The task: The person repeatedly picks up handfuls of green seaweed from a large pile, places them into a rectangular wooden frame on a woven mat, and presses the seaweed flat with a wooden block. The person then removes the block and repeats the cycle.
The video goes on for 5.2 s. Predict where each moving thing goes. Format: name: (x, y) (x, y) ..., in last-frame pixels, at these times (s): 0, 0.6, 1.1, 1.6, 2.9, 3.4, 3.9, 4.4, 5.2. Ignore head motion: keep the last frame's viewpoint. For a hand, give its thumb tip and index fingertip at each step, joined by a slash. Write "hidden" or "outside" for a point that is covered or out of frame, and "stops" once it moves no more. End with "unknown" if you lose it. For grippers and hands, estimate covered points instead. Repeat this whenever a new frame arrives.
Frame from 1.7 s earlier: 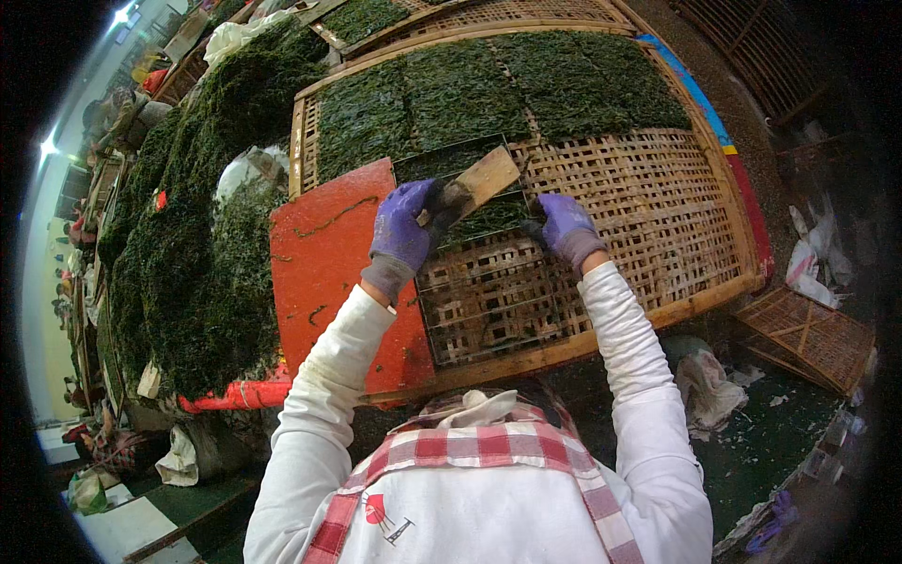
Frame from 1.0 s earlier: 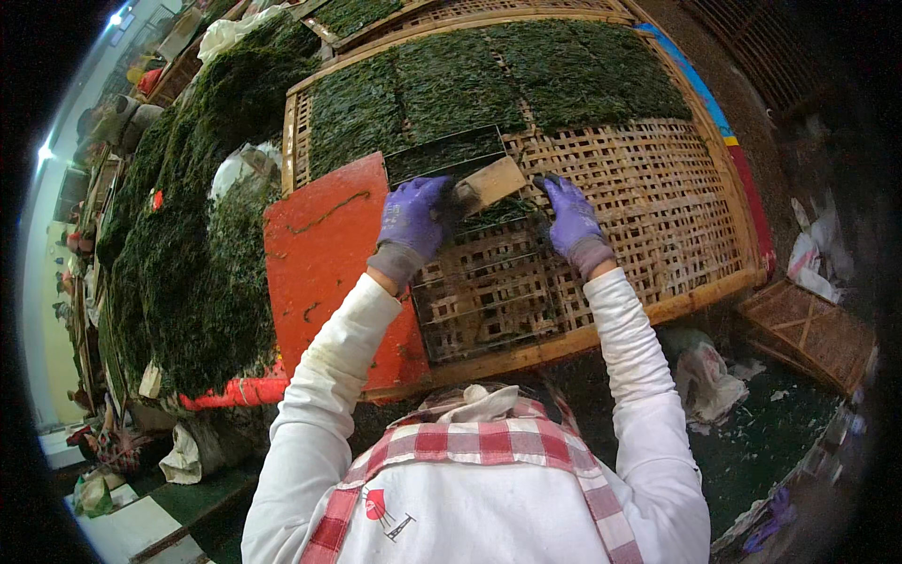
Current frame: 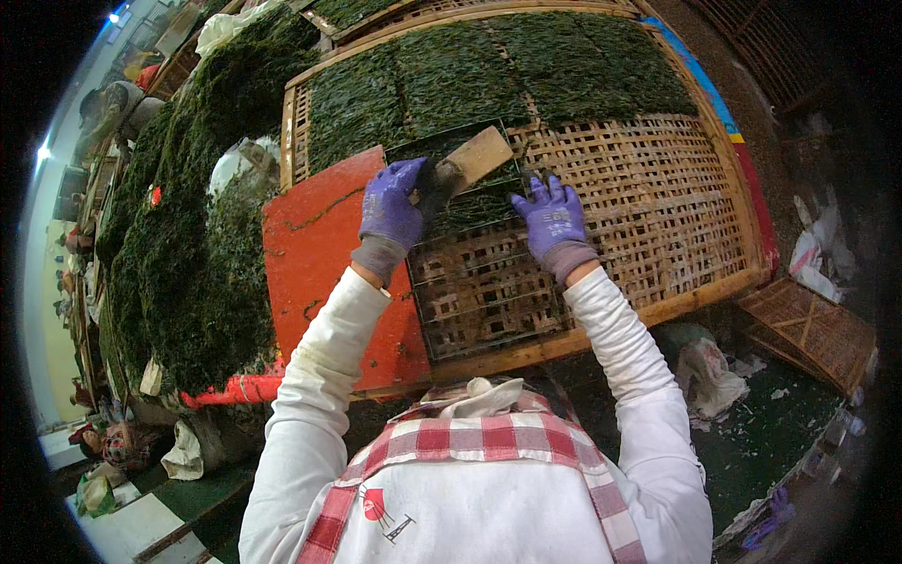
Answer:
wooden pressing block with handle: (465, 165) (483, 202) (482, 213) (462, 213) stops
bunch of long green seaweed strands: hidden hidden hidden hidden (70, 333) (71, 299) (70, 303) (94, 318) (148, 298)
left hand: (438, 189)/(431, 164) (461, 210)/(461, 193) (478, 221)/(467, 217) (235, 266)/(227, 258) unknown
right hand: (533, 218)/(513, 195) (561, 237)/(544, 202) (582, 230)/(572, 205) (523, 229)/(521, 205) (261, 302)/(252, 286) (136, 330)/(112, 325) (182, 356)/(164, 334) (112, 366)/(115, 361) (96, 301)/(103, 305)

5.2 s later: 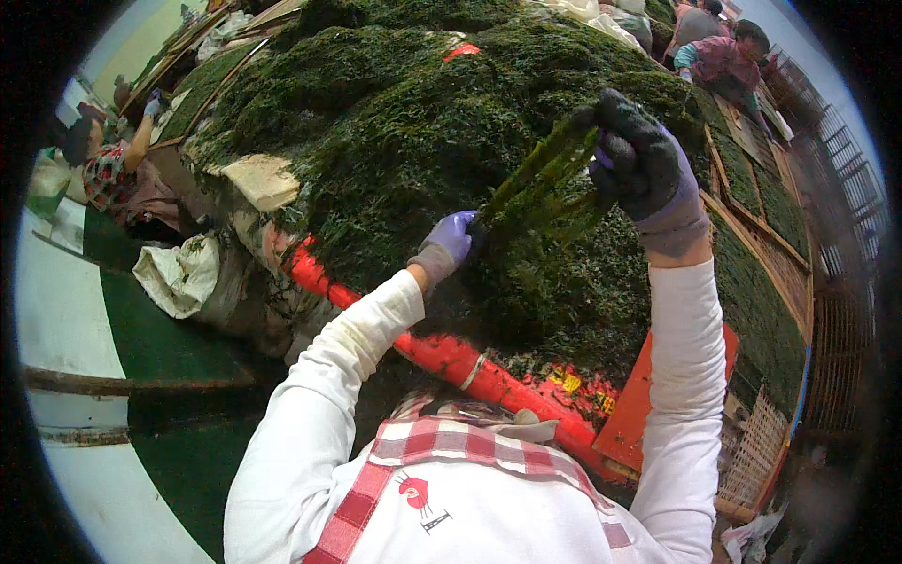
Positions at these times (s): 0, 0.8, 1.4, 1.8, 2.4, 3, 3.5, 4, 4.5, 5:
bunch of long green seaweed strands: (543, 176) (640, 202) (748, 294) (689, 236) (605, 303) (637, 353) (697, 409) (661, 396) (678, 413) (685, 413)
left hand: (476, 235)/(475, 218) (625, 261)/(626, 240) (433, 275)/(451, 235) (691, 357)/(690, 338) (617, 305)/(621, 297) (642, 379)/(655, 368) (721, 380)/(727, 370) (654, 364)/(647, 351) (698, 419)/(706, 417) (712, 424)/(719, 412)
right hand: (618, 108)/(587, 113) (716, 160)/(694, 136) (804, 259)/(794, 235) (772, 248)/(762, 225) (639, 313)/(618, 309) (672, 363)/(664, 347) (742, 453)/(727, 458) (727, 435)/(717, 443) (734, 441)/(727, 450) (728, 446)/(727, 431)

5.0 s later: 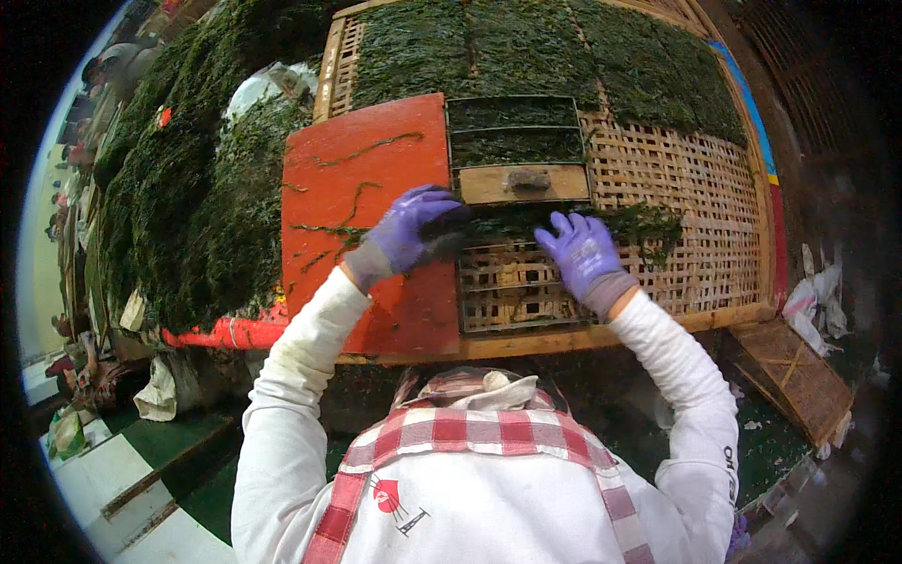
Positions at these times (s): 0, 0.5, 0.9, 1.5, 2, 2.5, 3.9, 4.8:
bunch of long green seaweed strands: (507, 223) (517, 222) (517, 222) (517, 222) (517, 222) (511, 216) (534, 216) (550, 215)
small clump of chopped seaweed: hidden hidden (264, 204) (242, 176) (523, 210) (510, 219) hidden hidden
left hand: (453, 236)/(458, 211) (250, 218)/(243, 211) (264, 203)/(260, 189) (229, 186)/(239, 157) (508, 222)/(529, 175) (465, 230)/(480, 193) (433, 229)/(429, 209) (470, 235)/(478, 219)
right hand: (574, 239)/(549, 219) (578, 196)/(551, 163) (591, 213)/(572, 161) (561, 257)/(549, 218) (538, 225)/(542, 201) (541, 247)/(531, 225) (477, 256)/(467, 224) (508, 268)/(498, 231)

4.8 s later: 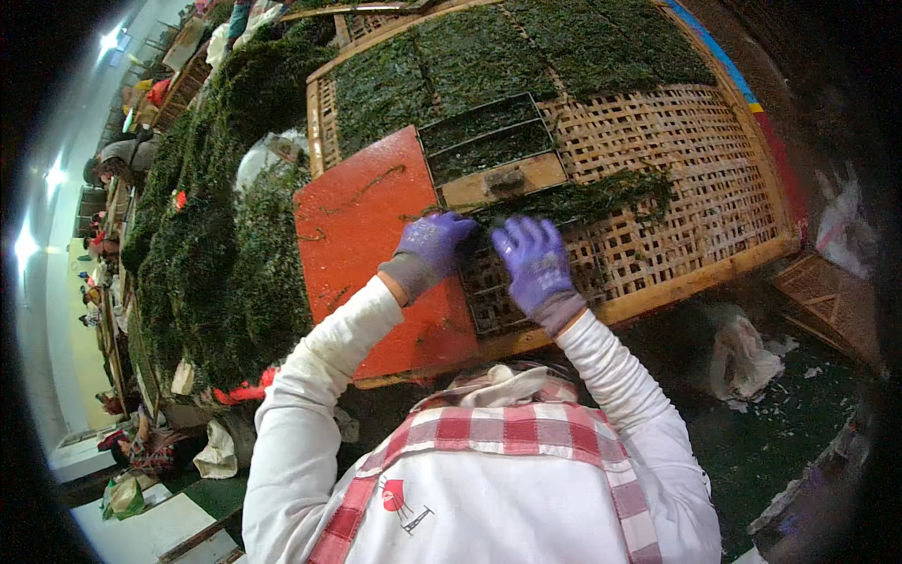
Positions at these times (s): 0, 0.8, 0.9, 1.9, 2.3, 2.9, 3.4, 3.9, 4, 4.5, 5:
wooden pressing block with handle: (502, 180) (502, 180) (502, 180) (502, 180) (502, 180) (502, 180) (502, 180) (502, 180) (502, 180) (500, 224) (495, 231)
bunch of long green seaweed strands: (543, 209) (503, 228) (501, 229) (508, 220) (494, 226) (515, 216) (515, 217) (515, 217) (515, 217) hidden hidden
left hand: (467, 244)/(472, 228) (555, 240)/(562, 217) (556, 241)/(561, 220) (460, 230)/(450, 203) (403, 262)/(394, 230) (448, 243)/(441, 232) (463, 225)/(463, 192) (451, 240)/(456, 221) (452, 238)/(455, 219) (348, 287)/(336, 274) (270, 300)/(252, 291)
right hand: (512, 267)/(493, 234) (569, 210)/(564, 193) (551, 213)/(549, 199) (562, 239)/(535, 204) (532, 248)/(505, 213) (480, 261)/(467, 239) (486, 271)/(468, 242) (586, 241)/(566, 215) (575, 228)/(554, 203) (527, 217)/(511, 206) (511, 215)/(491, 181)

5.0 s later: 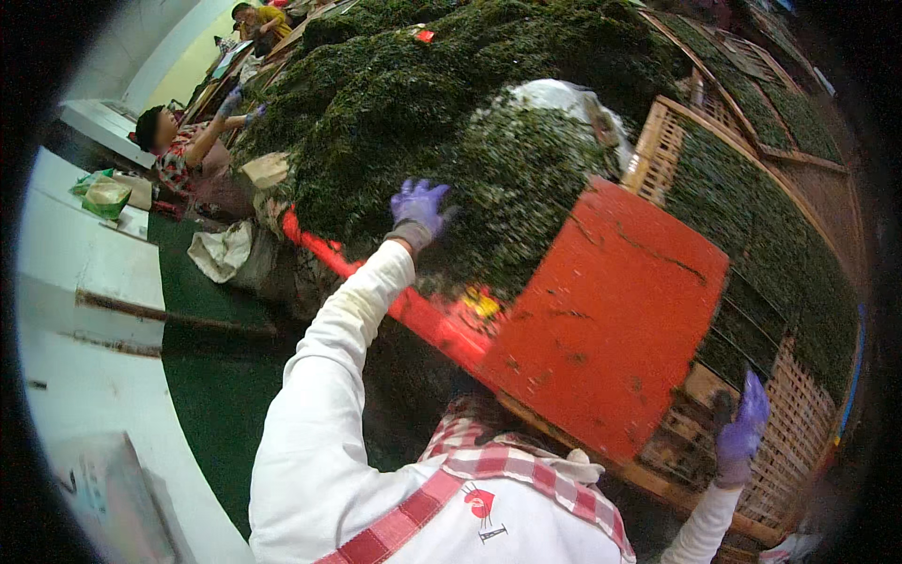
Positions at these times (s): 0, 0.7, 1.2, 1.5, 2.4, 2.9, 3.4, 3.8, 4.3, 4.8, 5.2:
bunch of long green seaweed strands: hidden (310, 65) (297, 3) (321, 35) (336, 34) (271, 51) (344, 128) (355, 140) (317, 114) (352, 57) outside
left hand: (456, 214)/(445, 187) (294, 29)/(300, 8) outside outside outside outside (349, 106)/(353, 85) (371, 183)/(374, 165) (351, 171)/(348, 140) (390, 144)/(392, 135) (381, 207)/(383, 190)
right hand: (730, 398)/(747, 369) (575, 292)/(583, 263) (476, 248)/(476, 205) (436, 255)/(454, 221) (392, 188)/(386, 148) (258, 117)/(256, 91) (325, 153)/(330, 162) (309, 92)/(310, 95) (319, 81)/(316, 79) outside outside

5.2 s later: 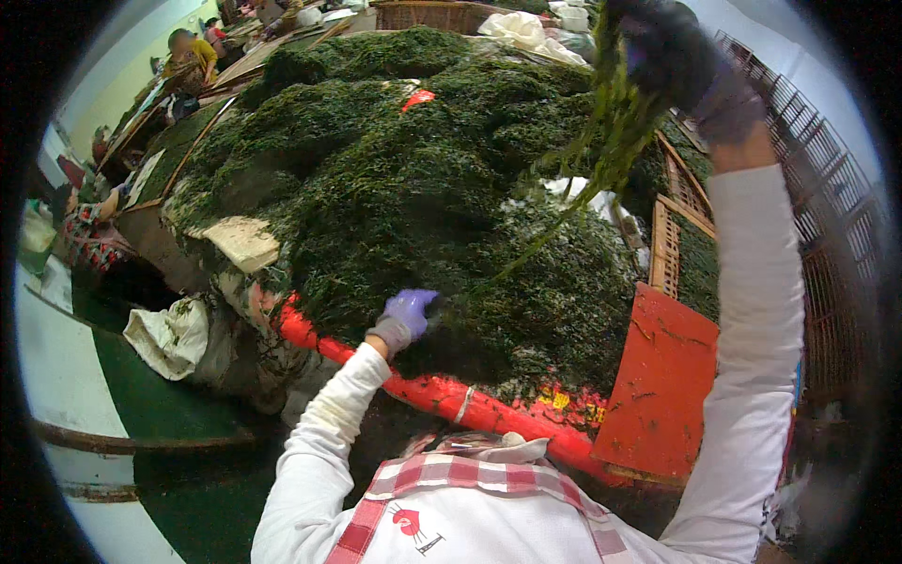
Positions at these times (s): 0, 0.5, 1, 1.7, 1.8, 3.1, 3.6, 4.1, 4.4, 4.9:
bunch of long green seaweed strands: (613, 120) (571, 166) (523, 278) (684, 419) (713, 436) (700, 435) (701, 434) (692, 433) stops
left hand: (441, 313)/(437, 291) (541, 351)/(545, 337) (500, 241)/(505, 228) (684, 395)/(697, 380) (707, 407)/(719, 393) (689, 431)/(691, 430) (694, 443)/(703, 432) (571, 329)/(564, 311) (564, 321)/(569, 296) (572, 329)/(588, 307)
right hand: (651, 33)/(624, 16) (618, 102)/(589, 88) (562, 305)/(545, 302) (701, 446)/(682, 447) (732, 455)/(715, 461) (738, 441)/(736, 443) (712, 457)/(711, 438) (708, 462)/(707, 436) (703, 471)/(705, 444) (700, 470)/(705, 442)

